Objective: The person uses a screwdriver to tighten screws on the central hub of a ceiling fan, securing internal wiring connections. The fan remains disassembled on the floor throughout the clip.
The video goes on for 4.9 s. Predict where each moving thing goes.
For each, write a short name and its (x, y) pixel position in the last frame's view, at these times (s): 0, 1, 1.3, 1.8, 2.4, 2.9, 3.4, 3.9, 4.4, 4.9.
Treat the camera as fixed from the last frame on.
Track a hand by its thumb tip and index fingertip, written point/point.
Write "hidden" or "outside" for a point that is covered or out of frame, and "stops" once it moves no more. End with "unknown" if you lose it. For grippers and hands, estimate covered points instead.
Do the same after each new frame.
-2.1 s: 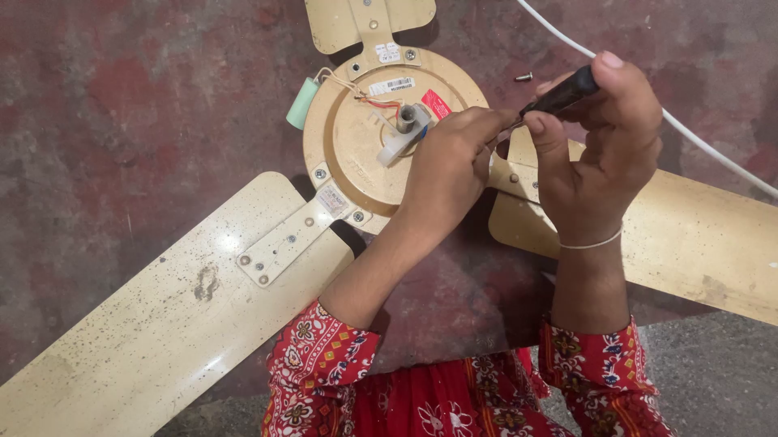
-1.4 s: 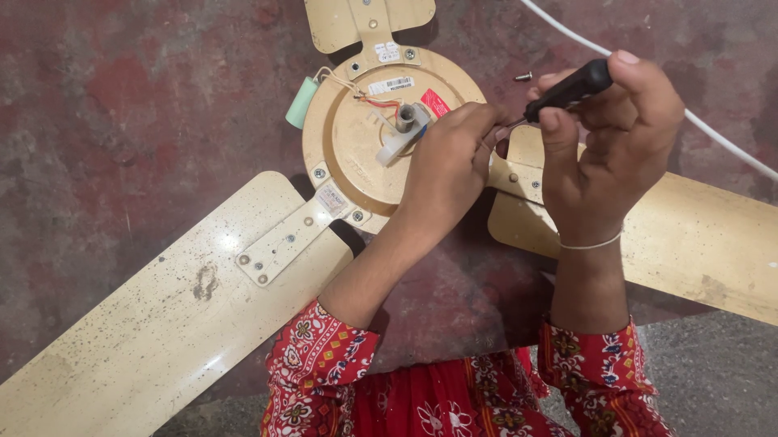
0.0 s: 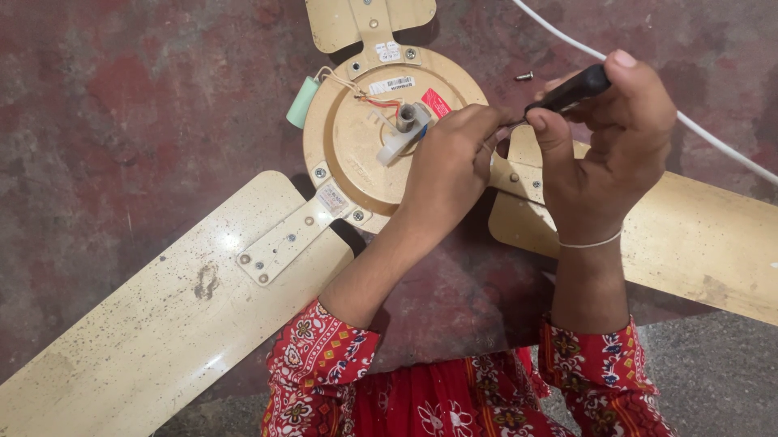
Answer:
black-handled screwdriver: (554, 100) (553, 102) (552, 104) (546, 98) (551, 98) (553, 101) (551, 98) (514, 72) outside outside
left hand: (491, 138)/(511, 114) (498, 134)/(509, 115) (502, 131)/(505, 119) (486, 139)/(511, 111) (496, 131)/(505, 116) (493, 132)/(510, 111) (508, 130)/(513, 112) (461, 108)/(470, 81) outside outside
right hand: (530, 113)/(616, 73) (522, 112)/(612, 81) (521, 117)/(615, 78) (533, 106)/(609, 68) (545, 108)/(615, 82) (528, 114)/(612, 76) (536, 104)/(612, 56) (510, 87)/(598, 26) outside (498, 61)/(483, 66)

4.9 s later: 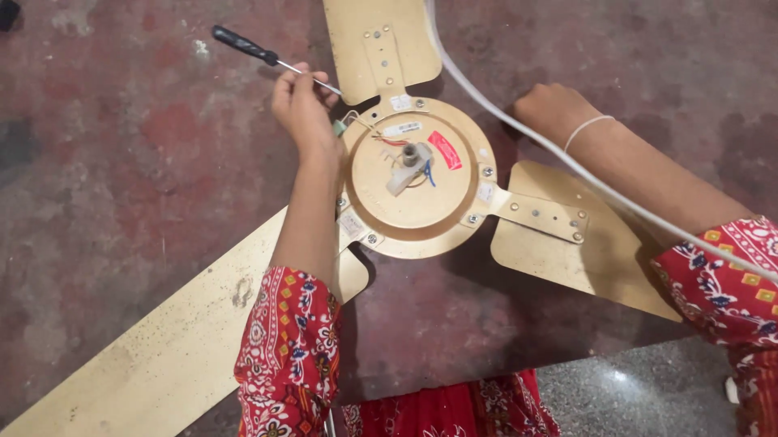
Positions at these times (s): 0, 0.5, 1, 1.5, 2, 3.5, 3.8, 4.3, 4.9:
black-handled screwdriver: (269, 57) (317, 55) (313, 40) (328, 43) (344, 47) (355, 51) (355, 50) (356, 49) (381, 46)
small metal screw: hidden hidden (382, 86) (383, 93) (383, 100) (383, 102) (382, 102) (385, 104) (388, 106)
left hand: (304, 72)/(307, 65) (343, 69)/(349, 75) (350, 67)/(349, 58) (348, 70)/(354, 70) (354, 71)/(365, 71) (364, 71)/(375, 76) (366, 72)/(377, 75) (365, 70)/(376, 75) (384, 63)/(394, 56)
right hand: (527, 131)/(515, 134) (453, 110)/(450, 102) (391, 90)/(383, 79) (390, 97)/(386, 89) (386, 104)/(388, 93) (390, 106)/(385, 99) (389, 110)/(383, 100) (382, 105)/(400, 100) (397, 58)/(385, 31)

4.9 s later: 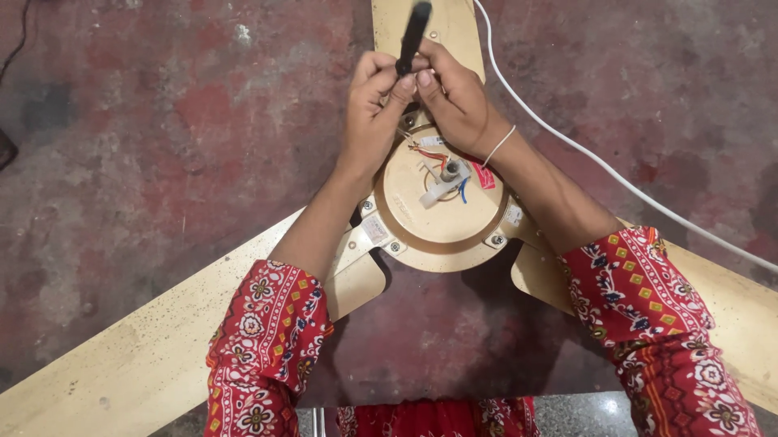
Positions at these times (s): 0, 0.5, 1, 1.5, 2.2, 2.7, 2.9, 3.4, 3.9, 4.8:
black-handled screwdriver: (406, 61) (361, 57) (364, 59) (366, 59) (365, 58) (366, 57) (366, 57) (368, 56) (370, 55) (375, 58)
small metal screw: (408, 121) hidden hidden hidden hidden (402, 109) (402, 106) (409, 117) stops
left hand: (408, 78)/(418, 71) (391, 69)/(392, 53) (393, 69)/(397, 54) (395, 68)/(400, 56) (393, 67)/(399, 56) (395, 67)/(401, 56) (395, 68)/(401, 57) (394, 68)/(400, 56) (395, 68)/(401, 55) (404, 73)/(408, 56)
right hand: (422, 74)/(411, 46) (404, 125)/(401, 94) (411, 109)/(408, 91) (411, 110)/(408, 94) (410, 112)/(406, 103) (409, 118)/(412, 108) (409, 108)/(407, 101) (409, 108)/(406, 98) (412, 120)/(408, 101) (420, 109)/(411, 96)

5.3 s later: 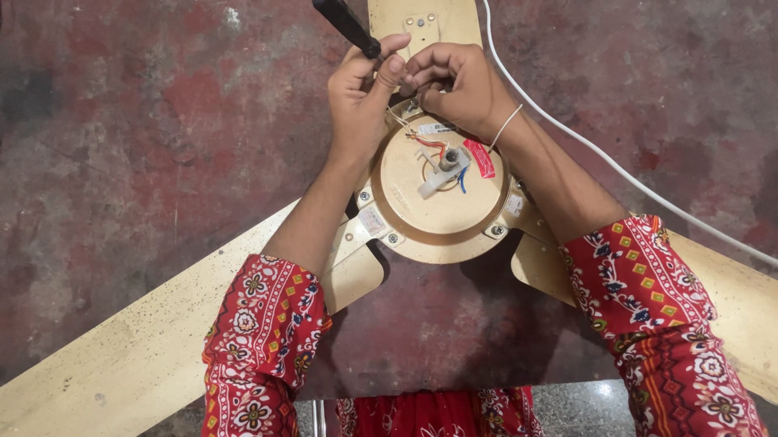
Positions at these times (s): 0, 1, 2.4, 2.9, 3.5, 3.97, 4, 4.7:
black-handled screwdriver: (368, 46) (382, 46) (403, 37) (420, 47) (437, 42) (456, 33) stops
left hand: (399, 59)/(407, 43) (408, 60)/(416, 44) (418, 61)/(420, 62) (426, 75)/(430, 69) (400, 111)/(409, 91) (371, 84)/(362, 86) (369, 88)/(359, 92) (358, 130)/(390, 112)
right hand: (424, 94)/(408, 77) (422, 81)/(408, 71) (417, 65)/(407, 7) (419, 65)/(411, 41) (430, 57)/(435, 30) (446, 44)/(455, 27) stops

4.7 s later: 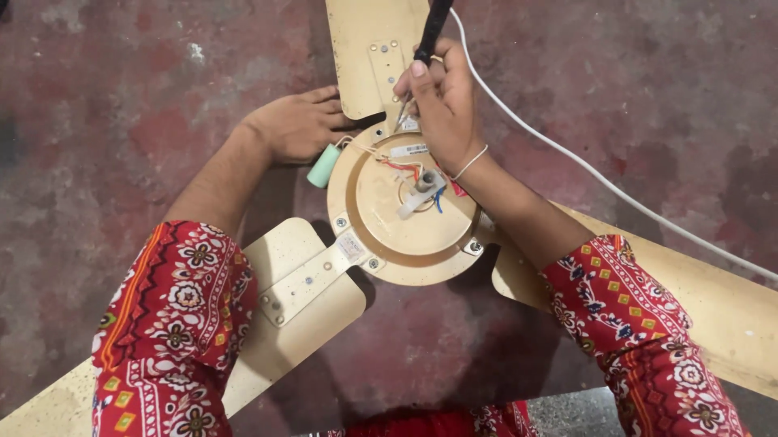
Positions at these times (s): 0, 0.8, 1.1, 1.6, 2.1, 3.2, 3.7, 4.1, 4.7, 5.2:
black-handled screwdriver: (423, 55) (424, 57) (423, 58) (421, 59) (386, 105) (445, 125) (447, 125) (451, 128) (431, 138) (399, 136)
left hand: (337, 149)/(368, 131) (337, 149)/(367, 138) (345, 159)/(368, 137) (331, 169)/(359, 147) (338, 164)/(356, 134) (338, 164)/(355, 125) (361, 133)/(378, 112) (348, 138)/(351, 110) (342, 141)/(346, 125) (371, 154)/(365, 145)
right hand: (417, 67)/(418, 50) (415, 66)/(416, 62) (417, 66)/(415, 65) (415, 68)/(412, 66) (397, 120)/(392, 96) (447, 139)/(450, 122) (447, 135)/(450, 122) (445, 136)/(450, 124) (429, 150)/(443, 131) (390, 148)/(397, 143)

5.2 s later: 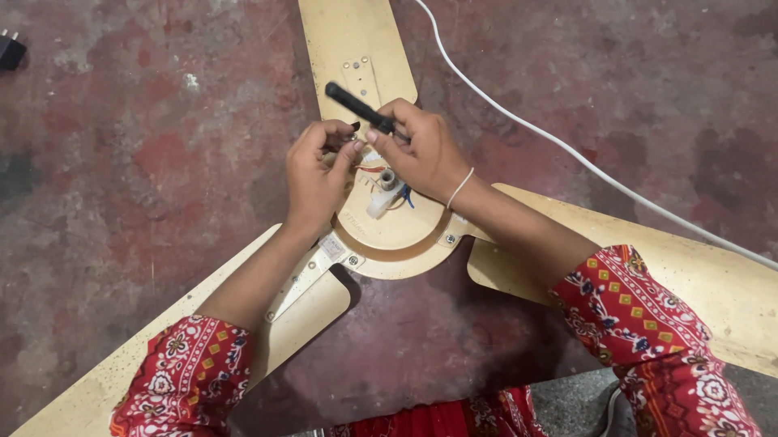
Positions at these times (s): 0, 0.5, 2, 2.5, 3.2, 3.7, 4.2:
black-handled screwdriver: (382, 124) (398, 114) (394, 126) (394, 127) (395, 126) (395, 128) (382, 122)

